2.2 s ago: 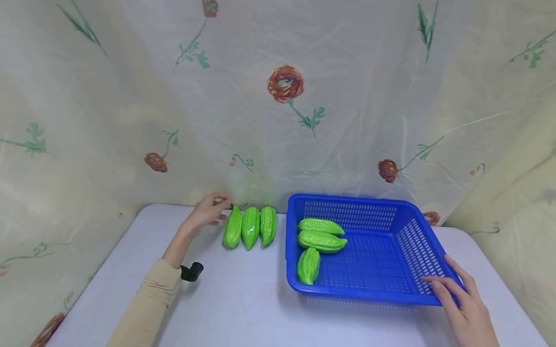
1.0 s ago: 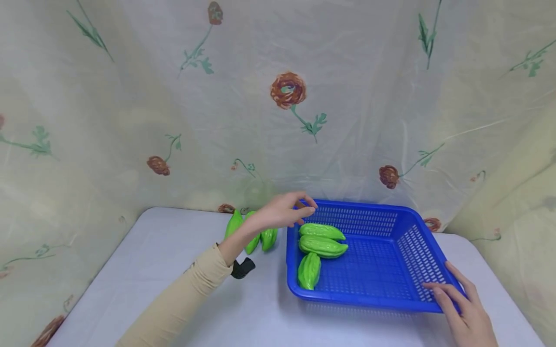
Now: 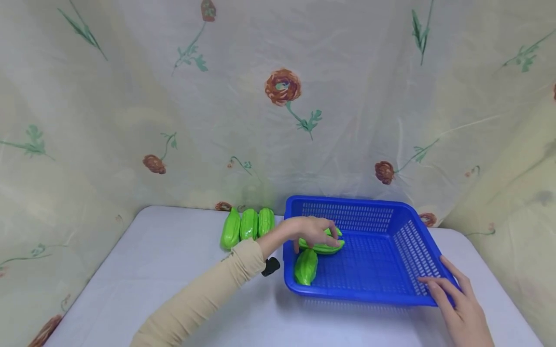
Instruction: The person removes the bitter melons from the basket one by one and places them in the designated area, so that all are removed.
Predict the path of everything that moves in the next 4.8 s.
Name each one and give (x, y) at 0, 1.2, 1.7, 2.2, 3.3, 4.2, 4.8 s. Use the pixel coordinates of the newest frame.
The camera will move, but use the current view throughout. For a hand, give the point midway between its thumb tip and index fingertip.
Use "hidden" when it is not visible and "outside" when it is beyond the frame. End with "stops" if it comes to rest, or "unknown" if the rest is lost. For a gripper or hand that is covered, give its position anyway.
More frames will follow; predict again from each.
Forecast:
green bitter melon: (306, 267) (309, 265) (310, 256) (312, 242) (252, 217) (213, 226) (214, 230)
left hand: (341, 238) (331, 249) (332, 238) (323, 219) (259, 201) (221, 211) (219, 212)

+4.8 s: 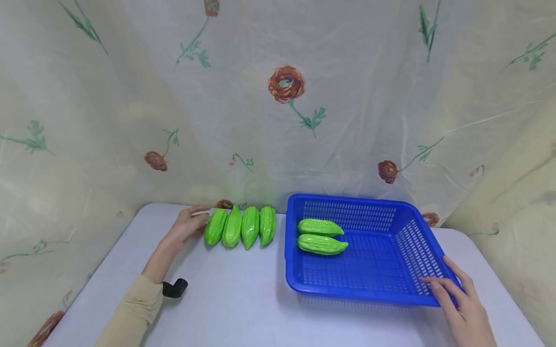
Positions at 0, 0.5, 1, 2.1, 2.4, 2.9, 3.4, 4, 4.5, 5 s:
left hand: (221, 209) (223, 197) (255, 197) (326, 205) (341, 208) (357, 210) (366, 222) (358, 236) (350, 247) (345, 248)

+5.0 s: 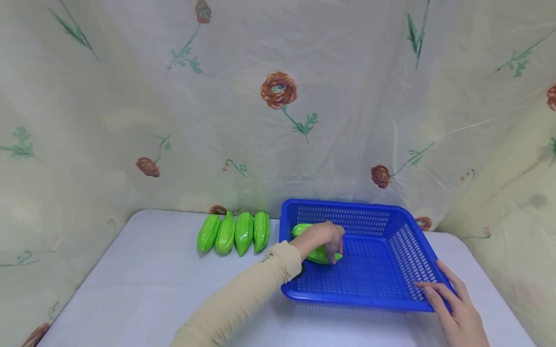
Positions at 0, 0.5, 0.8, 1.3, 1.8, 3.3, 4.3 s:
green bitter melon: (319, 254) (323, 250) (323, 248) (321, 242) (300, 239) (193, 225) (187, 233)
left hand: (340, 253) (349, 240) (350, 233) (343, 218) (319, 212) (207, 200) (201, 209)

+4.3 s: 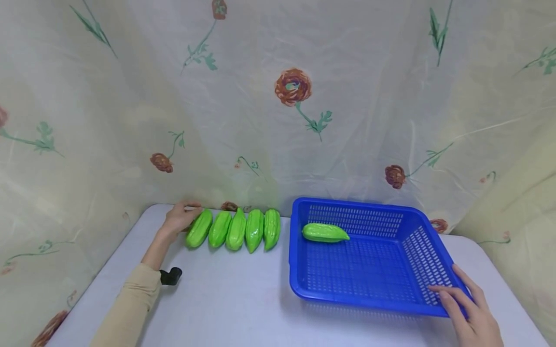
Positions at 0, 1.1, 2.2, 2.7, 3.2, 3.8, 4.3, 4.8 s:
left hand: (212, 205) (211, 208) (288, 199) (321, 207) (353, 203) (369, 211) (357, 212) (347, 227)

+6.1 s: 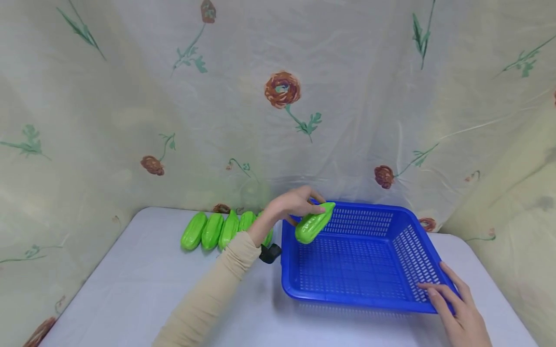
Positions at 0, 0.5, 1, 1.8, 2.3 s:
green bitter melon: (314, 224) (261, 222) (209, 218) (175, 225) (175, 231)
left hand: (329, 205) (277, 199) (224, 197) (190, 205) (191, 212)

